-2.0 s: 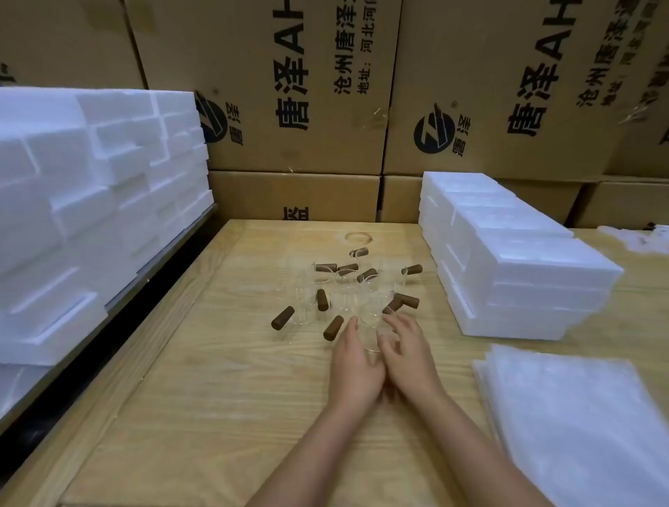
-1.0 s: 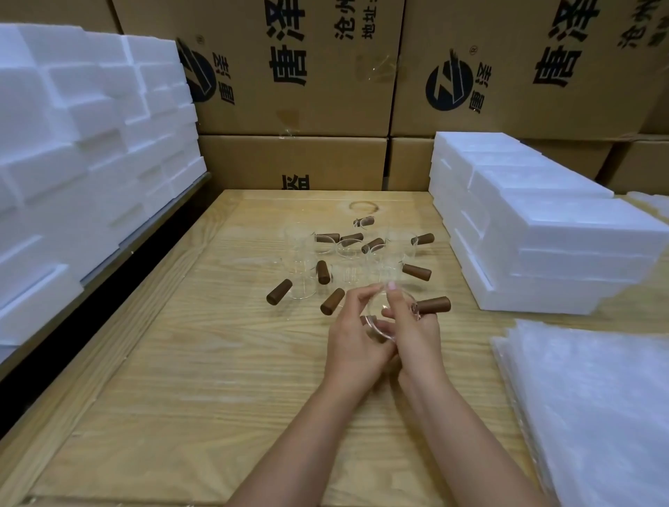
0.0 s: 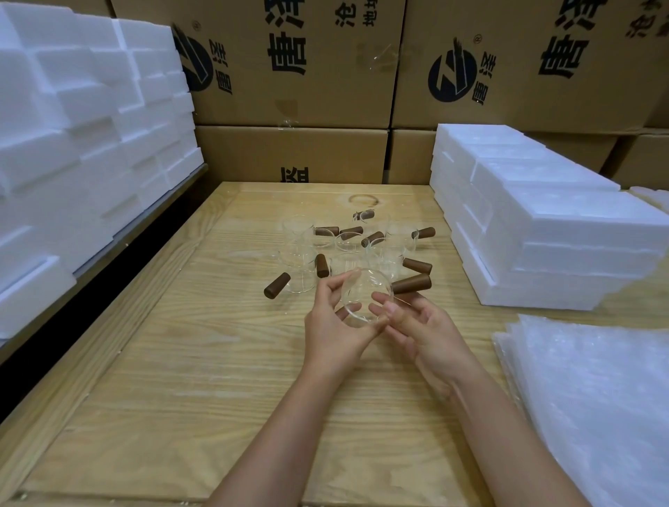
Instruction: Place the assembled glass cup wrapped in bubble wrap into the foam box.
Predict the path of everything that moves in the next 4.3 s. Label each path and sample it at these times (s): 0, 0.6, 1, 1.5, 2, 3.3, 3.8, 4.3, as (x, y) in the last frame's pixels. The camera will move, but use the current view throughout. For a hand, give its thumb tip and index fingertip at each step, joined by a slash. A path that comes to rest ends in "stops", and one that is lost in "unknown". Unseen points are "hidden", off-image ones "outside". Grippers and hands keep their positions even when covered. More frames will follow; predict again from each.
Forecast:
glass cup with wooden handle: (369, 295) (400, 317) (386, 304) (383, 289) (393, 298) (379, 292) (403, 301) (397, 295)
left hand: (397, 320)/(361, 278) (400, 329)/(391, 289) (403, 323)/(375, 281) (406, 318)/(359, 256) (406, 323)/(380, 259) (399, 314)/(367, 261) (398, 325)/(380, 266) (402, 320)/(381, 264)
right hand: (385, 308)/(380, 293) (392, 290)/(382, 299) (373, 320)/(388, 299) (424, 278)/(417, 274) (431, 280)/(417, 292) (387, 297)/(394, 267) (401, 282)/(413, 280) (412, 278)/(410, 280)

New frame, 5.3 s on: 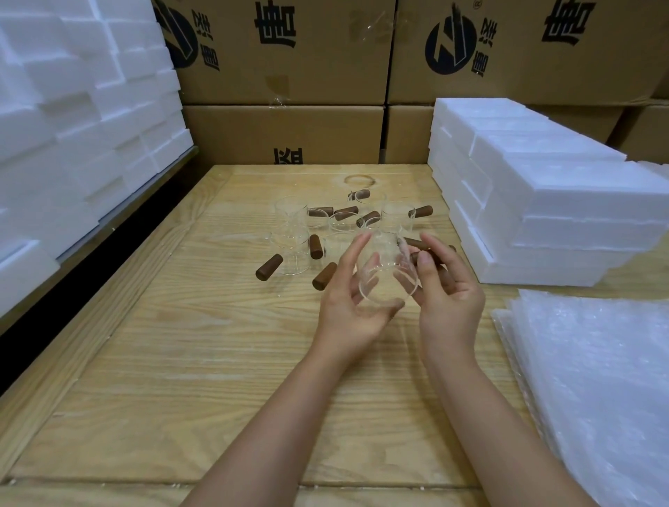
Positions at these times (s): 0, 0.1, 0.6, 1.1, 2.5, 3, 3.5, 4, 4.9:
glass cup with wooden handle: (388, 269) (393, 267) (377, 263) (378, 258) (384, 251) (385, 254) (384, 251) (391, 258) (397, 260)
left hand: (406, 304)/(372, 232) (405, 313)/(369, 233) (371, 270)/(370, 248) (365, 258)/(359, 238) (376, 272)/(369, 252) (389, 272)/(364, 248) (376, 265)/(378, 261) (397, 284)/(371, 258) (401, 272)/(379, 248)
right hand: (419, 254)/(420, 233) (426, 252)/(429, 232) (397, 269)/(442, 259) (378, 273)/(398, 258) (410, 258)/(384, 253) (397, 263)/(401, 250) (411, 256)/(382, 254) (390, 264)/(408, 244) (399, 255)/(412, 234)

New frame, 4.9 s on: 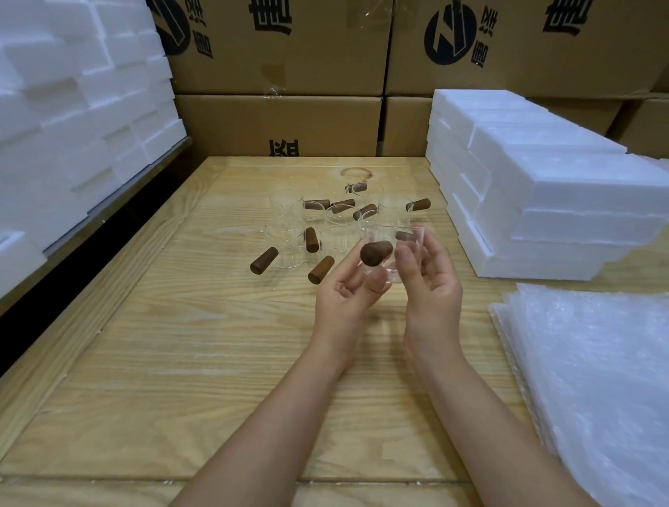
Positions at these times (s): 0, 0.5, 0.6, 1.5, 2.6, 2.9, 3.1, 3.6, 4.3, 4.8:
glass cup with wooden handle: (394, 253) (385, 255) (386, 255) (379, 259) (384, 264) (387, 262) (371, 255) (358, 257) (378, 264) (375, 269)
left hand: (399, 265)/(376, 240) (382, 253)/(374, 234) (377, 259)/(370, 236) (395, 263)/(369, 233) (385, 269)/(373, 242) (401, 278)/(367, 236) (386, 264)/(354, 228) (357, 255)/(358, 244) (385, 267)/(361, 244) (392, 290)/(368, 239)
right hand: (396, 248)/(410, 227) (402, 248)/(376, 253) (407, 247)/(378, 247) (395, 252)/(409, 242) (417, 255)/(424, 267) (452, 244)/(430, 259) (421, 240)/(410, 256) (405, 252)/(372, 230) (420, 246)/(411, 252) (420, 252)/(412, 265)

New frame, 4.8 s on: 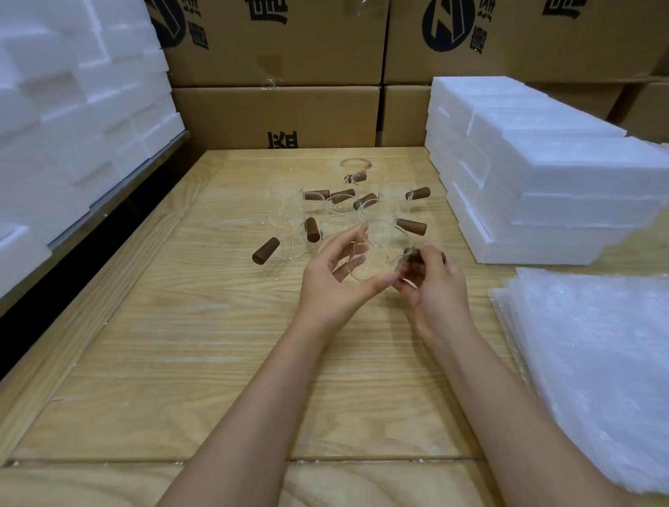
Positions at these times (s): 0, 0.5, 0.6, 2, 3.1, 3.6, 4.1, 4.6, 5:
glass cup with wooden handle: (375, 256) (379, 263) (377, 263) (386, 272) (381, 271) stops
bubble wrap bag: (596, 366) (596, 366) (596, 366) (596, 366) (596, 366) (580, 351) (470, 209) (366, 257) (345, 275)
left hand: (393, 276)/(368, 226) (386, 292)/(364, 237) (386, 290)/(362, 238) (400, 302)/(368, 245) (392, 291)/(364, 244) (398, 279)/(356, 232) (354, 249)/(354, 238) (321, 242)/(331, 251) (304, 244)/(313, 239)
right hand: (420, 239)/(412, 251) (419, 250)/(417, 252) (417, 249)/(418, 252) (422, 250)/(424, 252) (422, 240)/(445, 214) (579, 344)/(590, 354) (494, 185)/(471, 211) (380, 266)/(355, 251) (384, 250)/(372, 225)

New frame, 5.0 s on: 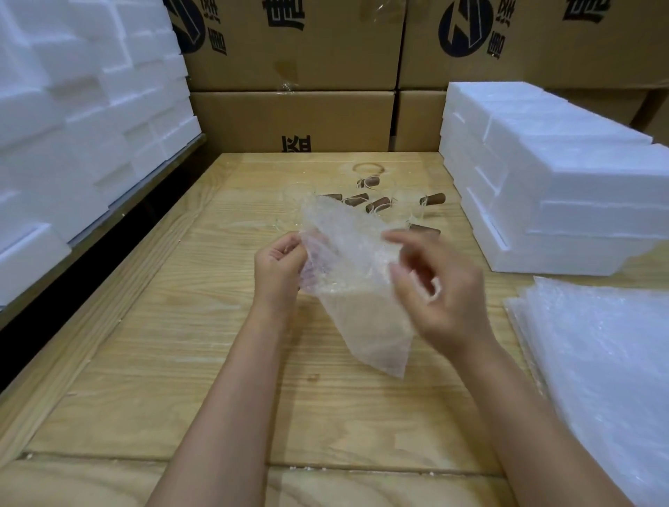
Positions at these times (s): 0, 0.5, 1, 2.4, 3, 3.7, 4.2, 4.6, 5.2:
glass cup with wooden handle: (392, 277) (392, 278) (396, 271) (406, 253) (435, 216) (400, 231) (378, 250) (366, 256) (356, 264)
bubble wrap bag: (358, 280) (248, 203) (335, 225) (370, 237) (396, 260) (391, 256) (391, 265) (395, 274) (391, 254)
left hand: (316, 247)/(325, 243) (196, 201)/(198, 212) (323, 232)/(297, 191) (404, 274)/(401, 266) (344, 230)/(319, 214) (390, 262)/(376, 240) (378, 233)/(381, 234) (401, 258)/(376, 242) (378, 243)/(368, 232)
right hand: (398, 256)/(386, 231) (419, 271)/(416, 255) (423, 269)/(419, 266) (426, 243)/(430, 242) (460, 239)/(431, 231) (406, 257)/(394, 263) (392, 286)/(386, 276) (394, 287)/(383, 284) (534, 200)/(489, 200)

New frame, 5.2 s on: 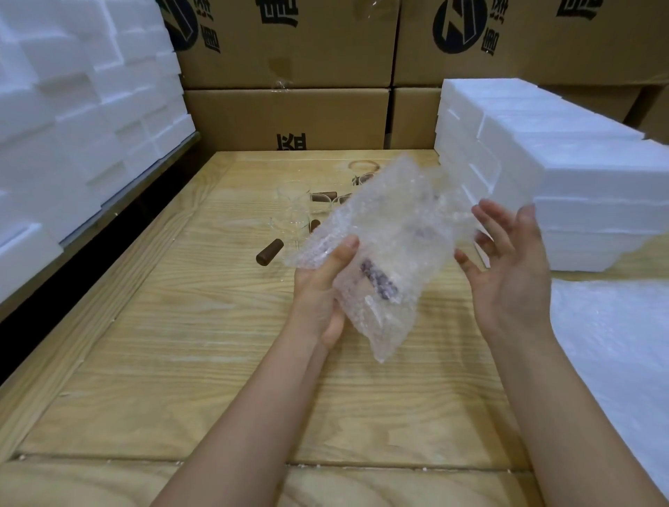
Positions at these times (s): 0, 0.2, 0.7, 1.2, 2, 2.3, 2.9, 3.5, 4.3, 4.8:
glass cup with wooden handle: (350, 261) (346, 260) (357, 262) (344, 259) (357, 282) (371, 297) (391, 298) (376, 290) (378, 281) (365, 272)
bubble wrap bag: (383, 251) (370, 255) (399, 274) (387, 233) (390, 240) (399, 262) (406, 281) (378, 288) (378, 279) (365, 270)
left hand: (370, 240)/(361, 229) (366, 238)/(358, 229) (384, 276)/(351, 238) (365, 234)/(349, 225) (346, 255)/(361, 252) (367, 276)/(379, 265) (409, 289)/(405, 266) (367, 283)/(374, 264) (372, 277)/(373, 233) (361, 285)/(356, 237)
right hand: (525, 196)/(481, 196) (392, 264)/(401, 257) (465, 210)/(456, 229) (422, 225)/(416, 220) (429, 227)/(415, 219) (434, 236)/(431, 233) (394, 282)/(392, 287) (383, 280)/(394, 239) (389, 262)/(383, 256) (371, 283)/(375, 234)

